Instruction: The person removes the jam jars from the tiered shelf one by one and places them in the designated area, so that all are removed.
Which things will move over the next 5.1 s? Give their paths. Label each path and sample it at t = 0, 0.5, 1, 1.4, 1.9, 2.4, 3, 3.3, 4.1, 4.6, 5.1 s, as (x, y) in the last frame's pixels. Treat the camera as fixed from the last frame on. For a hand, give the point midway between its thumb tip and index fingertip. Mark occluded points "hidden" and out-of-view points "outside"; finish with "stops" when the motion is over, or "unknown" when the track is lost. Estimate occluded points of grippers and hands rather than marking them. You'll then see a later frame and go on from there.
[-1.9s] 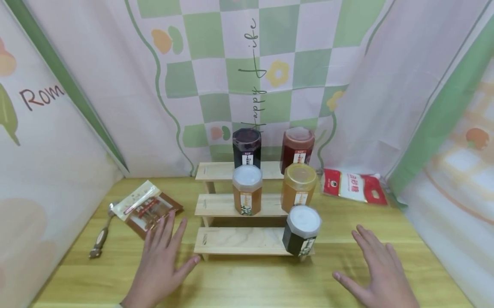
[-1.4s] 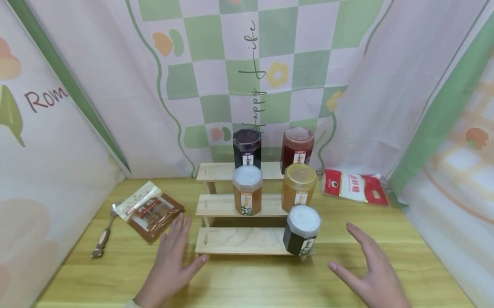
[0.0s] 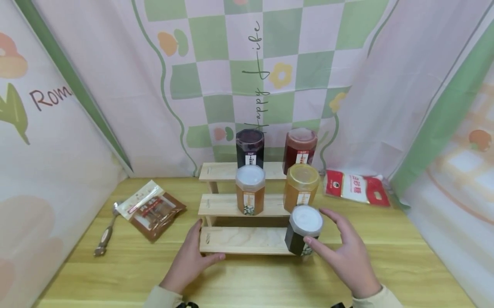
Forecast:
dark green jam jar with white lid: (303, 231) (304, 231) (304, 230) (306, 231) (313, 229) (323, 227) (335, 223) (342, 222) (351, 221) (351, 224) (354, 225)
right hand: (323, 222) (314, 218) (312, 219) (313, 220) (321, 218) (331, 215) (344, 211) (352, 208) (361, 207) (363, 209) (365, 210)

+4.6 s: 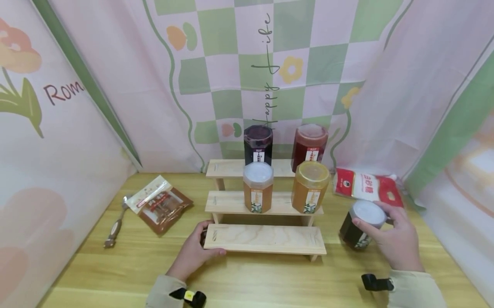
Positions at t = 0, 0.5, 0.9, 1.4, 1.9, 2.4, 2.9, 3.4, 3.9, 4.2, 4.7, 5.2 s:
dark green jam jar with white lid: (362, 225) (364, 226) (365, 226) (368, 225) (370, 219) (369, 214) (370, 210) (370, 206) (367, 201) (366, 202) (357, 209) (357, 209)
right hand: (375, 210) (377, 211) (380, 212) (384, 209) (385, 205) (387, 199) (385, 196) (386, 191) (383, 189) (385, 187) (395, 180) (390, 175)

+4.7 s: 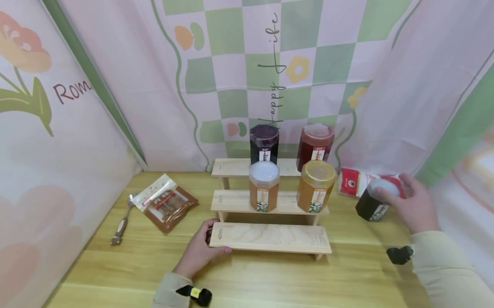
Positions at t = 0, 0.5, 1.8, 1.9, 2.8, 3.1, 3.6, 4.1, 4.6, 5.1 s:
right hand: (400, 180) (397, 175) (379, 167) (377, 165) (356, 157) (351, 156) (343, 150) (339, 142) (332, 134) (327, 132)

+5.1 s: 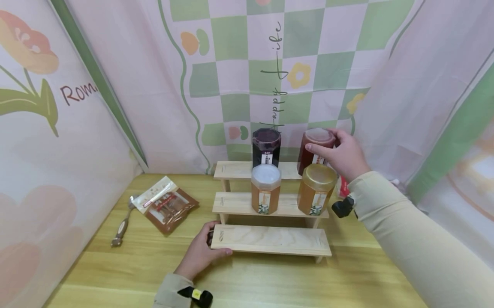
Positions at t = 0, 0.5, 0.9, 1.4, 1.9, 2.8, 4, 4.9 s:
red jam jar: (316, 151) (323, 151) (330, 151) (341, 155) (350, 161) (362, 183) (382, 208) (391, 221)
right hand: (327, 136) (333, 138) (340, 137) (350, 139) (361, 144) (375, 165) (396, 190) (404, 204)

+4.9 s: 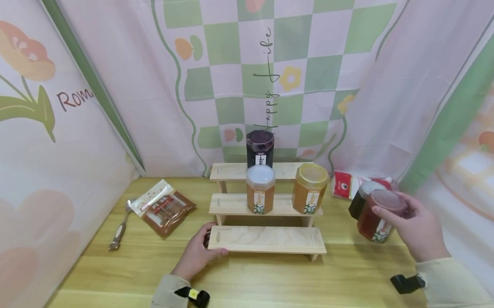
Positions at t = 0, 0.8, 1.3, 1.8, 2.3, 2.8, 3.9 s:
red jam jar: (381, 216) (386, 221) (385, 225) (385, 223) (381, 219) (371, 227) (371, 227)
right hand: (395, 200) (398, 209) (399, 213) (401, 213) (403, 209) (404, 207) (386, 184)

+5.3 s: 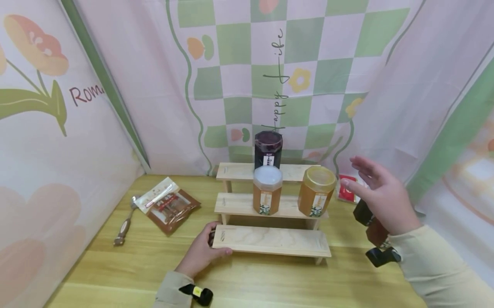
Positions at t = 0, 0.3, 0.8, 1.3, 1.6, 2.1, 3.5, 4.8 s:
dark purple jam jar: (268, 151) (268, 151) (268, 151) (268, 151) (268, 151) (268, 151) (269, 152) (278, 155)
right hand: (358, 169) (349, 166) (332, 158) (318, 152) (312, 149) (300, 145) (276, 140) (285, 140)

